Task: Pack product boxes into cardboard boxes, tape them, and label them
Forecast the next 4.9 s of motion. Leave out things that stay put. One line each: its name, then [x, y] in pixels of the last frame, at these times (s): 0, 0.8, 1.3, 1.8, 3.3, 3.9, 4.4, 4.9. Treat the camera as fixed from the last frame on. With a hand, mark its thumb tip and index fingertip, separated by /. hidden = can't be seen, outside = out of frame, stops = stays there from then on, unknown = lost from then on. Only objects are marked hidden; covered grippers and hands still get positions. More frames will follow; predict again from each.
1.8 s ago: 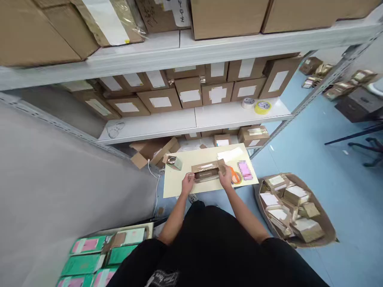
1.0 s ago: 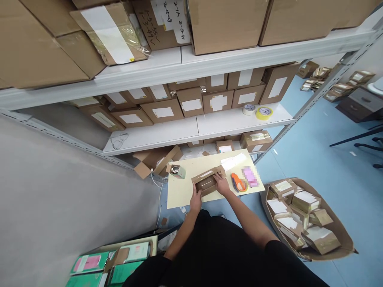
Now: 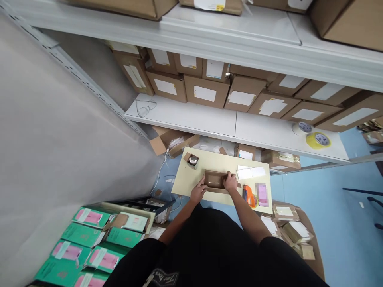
small brown cardboard box: [215, 181] [215, 187] [190, 218] outside outside outside outside outside
left hand: [205, 190]/[209, 188] [206, 203]/[209, 200] [187, 246]/[188, 241] outside outside outside outside outside
right hand: [226, 179]/[228, 173] [227, 189]/[229, 177] unknown

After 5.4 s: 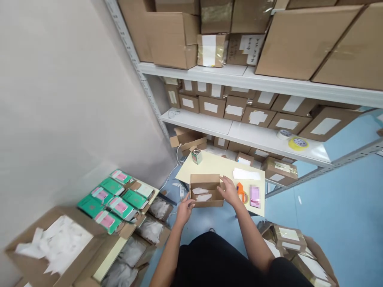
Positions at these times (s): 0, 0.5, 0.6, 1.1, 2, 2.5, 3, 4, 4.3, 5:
small brown cardboard box: [206, 191] [210, 176] [211, 172] [211, 167] [210, 167] [210, 167] [212, 169] [212, 172] [212, 179] [177, 210]
green product box: [196, 156] [196, 156] [196, 156] [196, 156] [194, 157] [201, 158] [213, 172] [212, 174] [211, 184] [180, 212]
bunch of white paper strips: [202, 194] [206, 178] [206, 173] [204, 167] [207, 167] hidden hidden hidden hidden hidden
left hand: [192, 205]/[196, 202] [196, 185]/[200, 184] [199, 178]/[202, 177] [192, 164]/[191, 159] [189, 157]/[192, 151] [191, 155]/[195, 147] [205, 169]/[206, 162] [203, 177]/[205, 177] [204, 189]/[206, 189] [173, 229]/[175, 226]
right hand: [218, 186]/[218, 177] [223, 178]/[224, 170] [219, 173]/[220, 165] [201, 157]/[204, 155] [190, 157]/[193, 153] [210, 157]/[210, 158] [222, 169]/[227, 171] [222, 181]/[223, 174] [224, 183]/[224, 176] [184, 201]/[182, 192]

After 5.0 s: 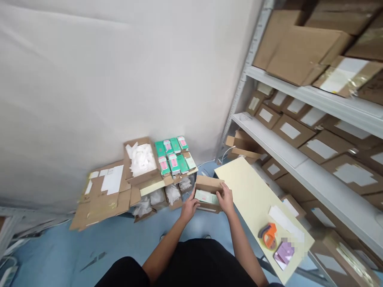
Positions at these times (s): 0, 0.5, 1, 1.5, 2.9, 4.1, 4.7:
small brown cardboard box: [208, 194] [148, 195] [128, 199] [135, 192] [127, 203] [228, 194] [254, 189]
green product box: [207, 197] [148, 198] [129, 199] [135, 192] [125, 204] [226, 195] [252, 189]
bunch of white paper strips: hidden hidden hidden [143, 161] [122, 195] [224, 190] [254, 187]
left hand: [197, 204]/[200, 204] [140, 211]/[143, 210] [118, 213]/[121, 212] [122, 207]/[126, 207] [118, 217]/[122, 216] [214, 200]/[215, 200] [239, 187]/[240, 188]
right hand: [218, 192]/[220, 183] [155, 190]/[156, 180] [133, 177]/[133, 167] [143, 168]/[139, 158] [122, 196]/[115, 191] [241, 194]/[246, 183] [271, 203]/[280, 198]

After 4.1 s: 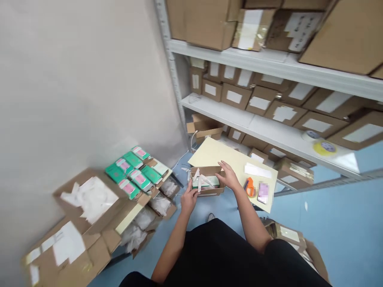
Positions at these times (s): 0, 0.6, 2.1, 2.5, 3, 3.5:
small brown cardboard box: [206, 181] [228, 161] [221, 158] stops
green product box: [206, 183] [226, 163] [221, 158] [221, 158] [221, 157] hidden
bunch of white paper strips: [202, 179] [226, 161] [221, 157] stops
left hand: [197, 193]/[199, 192] [215, 168]/[216, 168] [212, 157]/[213, 158] [213, 155]/[216, 153] [210, 159]/[213, 154] [217, 153]/[224, 147]
right hand: [217, 175]/[217, 163] [242, 167]/[247, 159] [225, 171]/[228, 164] [225, 178]/[230, 172] [229, 174]/[236, 169] [222, 175]/[227, 167]

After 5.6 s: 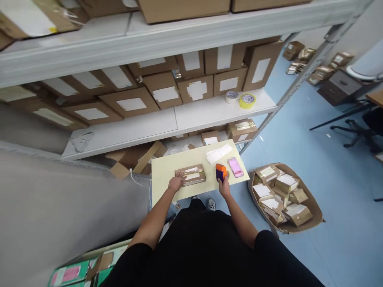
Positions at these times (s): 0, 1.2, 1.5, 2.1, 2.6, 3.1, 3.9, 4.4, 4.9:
left hand: [185, 182]/[187, 178] [192, 168]/[191, 168] [184, 161]/[185, 161] [187, 165]/[188, 168] [181, 166]/[182, 169] [159, 165]/[161, 168] [170, 174]/[171, 181] [178, 181]/[173, 177] [183, 187]/[181, 168]

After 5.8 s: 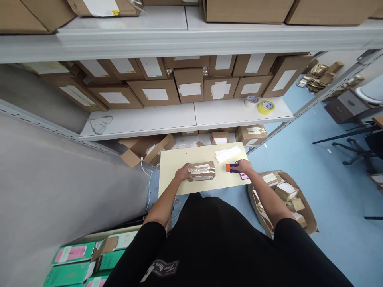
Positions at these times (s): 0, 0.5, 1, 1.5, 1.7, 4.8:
orange and blue tape dispenser: [232, 167] [220, 169] [225, 168] [208, 172] [205, 171] [195, 169]
left hand: [193, 178]/[192, 164] [199, 182]/[200, 162] [212, 176]/[215, 156] [191, 186]/[191, 162] [195, 185]/[196, 162] unknown
right hand: [230, 168]/[238, 167] [217, 169]/[224, 169] [224, 167]/[231, 170] [205, 171]/[214, 169] [202, 171]/[211, 168] [195, 169]/[203, 168]

